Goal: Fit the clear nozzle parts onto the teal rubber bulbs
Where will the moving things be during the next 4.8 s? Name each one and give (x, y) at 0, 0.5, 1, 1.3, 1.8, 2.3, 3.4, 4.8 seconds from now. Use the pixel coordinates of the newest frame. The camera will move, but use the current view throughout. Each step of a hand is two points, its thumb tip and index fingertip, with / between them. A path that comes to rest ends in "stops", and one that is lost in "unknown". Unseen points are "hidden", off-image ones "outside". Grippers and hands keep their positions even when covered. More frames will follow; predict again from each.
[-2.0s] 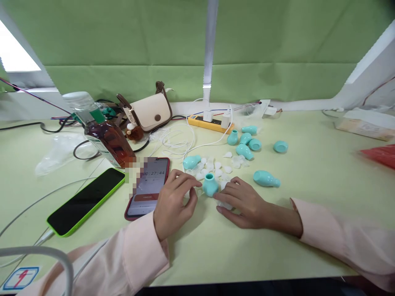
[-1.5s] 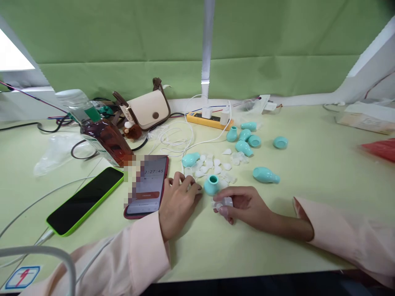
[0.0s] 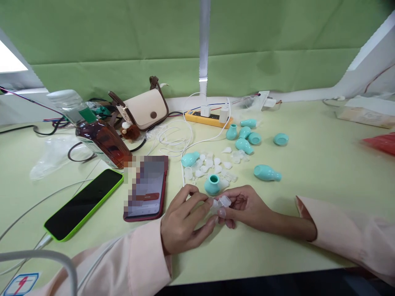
teal rubber bulb: (213, 185) (213, 185) (213, 185) (213, 185) (213, 185) (213, 185) (213, 185) (203, 218)
clear plastic tube: (221, 204) (222, 206) (221, 203) (223, 206) (222, 203) (224, 205) (245, 183) (231, 206)
left hand: (212, 217)/(218, 209) (216, 219)/(221, 209) (215, 218)/(222, 201) (216, 220)/(221, 204) (216, 216)/(221, 200) (211, 215)/(220, 205) (212, 204)/(214, 178) (216, 223)/(217, 209)
right hand: (220, 217)/(214, 212) (219, 218)/(216, 216) (219, 217)/(218, 212) (220, 220)/(218, 215) (218, 214)/(217, 208) (220, 214)/(214, 202) (234, 187)/(242, 182) (231, 215)/(227, 202)

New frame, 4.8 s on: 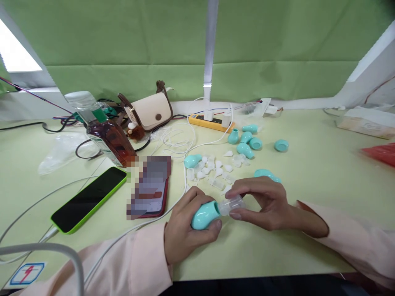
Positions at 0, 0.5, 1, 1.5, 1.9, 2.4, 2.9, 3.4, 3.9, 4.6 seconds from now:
teal rubber bulb: (205, 215) (205, 218) (206, 218) (206, 216) (205, 213) (197, 211) (193, 205) (195, 210) (194, 211) (197, 215)
clear plastic tube: (231, 206) (227, 210) (228, 212) (225, 208) (222, 206) (216, 198) (213, 193) (214, 198) (214, 199) (214, 204)
white nozzle tip: hidden hidden hidden hidden hidden (228, 189) (227, 189) (228, 183) (226, 191) (223, 197)
left hand: (216, 222)/(218, 209) (219, 222)/(214, 213) (220, 222)/(217, 216) (219, 220)/(215, 215) (217, 217)/(215, 209) (213, 211)/(212, 196) (211, 204)/(206, 195) (212, 208)/(209, 202) (212, 210)/(210, 202) (212, 215)/(213, 204)
right hand: (232, 214)/(228, 202) (234, 219)/(222, 208) (233, 223)/(220, 211) (225, 220)/(218, 208) (221, 218)/(215, 204) (228, 173)/(223, 175) (231, 191)/(230, 194) (235, 189)/(232, 180) (232, 195)/(236, 189) (229, 202)/(234, 194)

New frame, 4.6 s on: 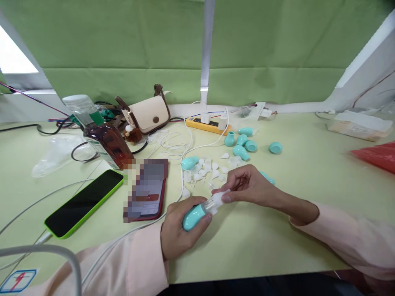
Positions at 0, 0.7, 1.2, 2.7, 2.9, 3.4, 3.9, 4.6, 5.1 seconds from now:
teal rubber bulb: (194, 217) (194, 216) (196, 219) (194, 220) (196, 216) (265, 155) stops
clear plastic tube: (210, 206) (212, 204) (212, 207) (213, 207) (215, 202) (268, 141) (273, 148) stops
white nozzle tip: (219, 199) (220, 196) (220, 199) (226, 201) (227, 197) (269, 133) (277, 143) stops
left hand: (209, 216)/(209, 206) (208, 215)/(208, 204) (210, 217)/(211, 205) (205, 215)/(207, 202) (208, 219)/(208, 196) (202, 218)/(212, 205) (202, 219)/(214, 209) (202, 217)/(209, 214) (208, 212)/(209, 203)
right hand: (225, 203)/(229, 195) (223, 207)/(220, 195) (221, 206)/(216, 205) (225, 209)/(216, 197) (224, 202)/(220, 197) (267, 132)/(277, 140) (273, 135)/(286, 136) (230, 183)/(219, 178) (226, 187)/(218, 180)

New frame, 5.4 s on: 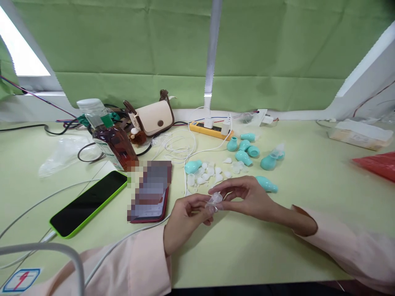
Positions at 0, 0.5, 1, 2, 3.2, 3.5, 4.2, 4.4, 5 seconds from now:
clear plastic tube: (214, 202) (211, 209) (206, 202) (202, 202) (205, 205) (206, 207) (203, 210) (204, 211) (208, 211)
clear plastic tube: (217, 189) (216, 187) (212, 186) (212, 200) (213, 205) (212, 204) (211, 200) (211, 202) (218, 191)
left hand: (218, 208)/(216, 203) (218, 213)/(213, 211) (209, 203)/(206, 190) (208, 203)/(204, 189) (214, 212)/(212, 187) (213, 210)/(216, 191) (205, 199)/(219, 192) (207, 201)/(216, 193) (215, 212)/(217, 197)
right hand: (218, 210)/(211, 195) (210, 188)/(209, 186) (206, 184)/(209, 187) (215, 205)/(209, 203) (214, 216)/(209, 208) (215, 218)/(219, 205) (214, 204)/(214, 202) (214, 207)/(214, 204) (228, 167)/(224, 162)

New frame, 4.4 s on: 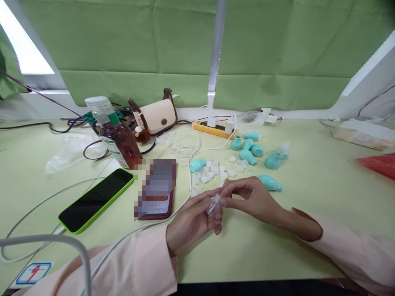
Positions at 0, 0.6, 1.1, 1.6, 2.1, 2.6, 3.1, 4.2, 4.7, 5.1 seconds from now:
clear plastic tube: (213, 207) (217, 208) (216, 205) (213, 204) (213, 200) (216, 202) (213, 205) (214, 205) (213, 211) (215, 216)
clear plastic tube: (218, 199) (226, 189) stops
teal rubber bulb: (270, 183) (270, 183) (270, 183) (266, 183) (239, 187) (244, 197) (240, 203) (243, 200) (242, 209) (242, 214)
left hand: (214, 198)/(222, 191) (222, 209)/(224, 195) (217, 201)/(223, 192) (218, 203)/(221, 193) (220, 206)/(212, 198) (219, 205)/(220, 195) (221, 211)/(220, 200) (222, 213)/(220, 202) (224, 220)/(214, 211) (226, 228)/(216, 214)
right hand: (221, 204)/(221, 202) (234, 165)/(230, 160) (249, 178)/(240, 175) (274, 186)/(259, 180) (248, 198)/(235, 180) (251, 213)/(245, 193) (248, 220)/(243, 199) (244, 221)/(234, 188) (238, 230)/(228, 199) (239, 225)/(226, 216)

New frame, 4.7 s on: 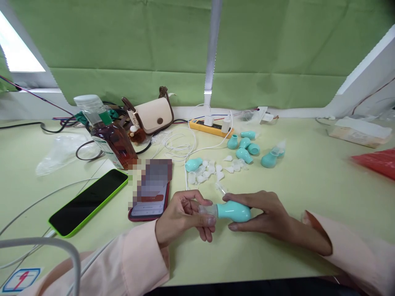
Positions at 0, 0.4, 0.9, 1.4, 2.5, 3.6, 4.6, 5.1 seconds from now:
clear plastic tube: (208, 212) (210, 217) (208, 216) (207, 219) (212, 226) (214, 225) (213, 216) (201, 199)
teal rubber bulb: (235, 211) (235, 216) (235, 219) (236, 224) (235, 222) (243, 223) (236, 224) (193, 221)
left hand: (218, 221)/(209, 212) (220, 229)/(210, 215) (218, 231)/(214, 217) (218, 221)/(209, 217) (218, 233)/(220, 223) (223, 232)/(219, 221) (223, 230)/(221, 212) (207, 200)/(210, 196)
right hand: (233, 230)/(224, 200) (234, 225)/(222, 216) (227, 201)/(237, 232) (229, 236)/(223, 216) (228, 234)/(223, 217) (231, 232)/(223, 210) (230, 243)/(224, 215) (228, 181)/(220, 170)

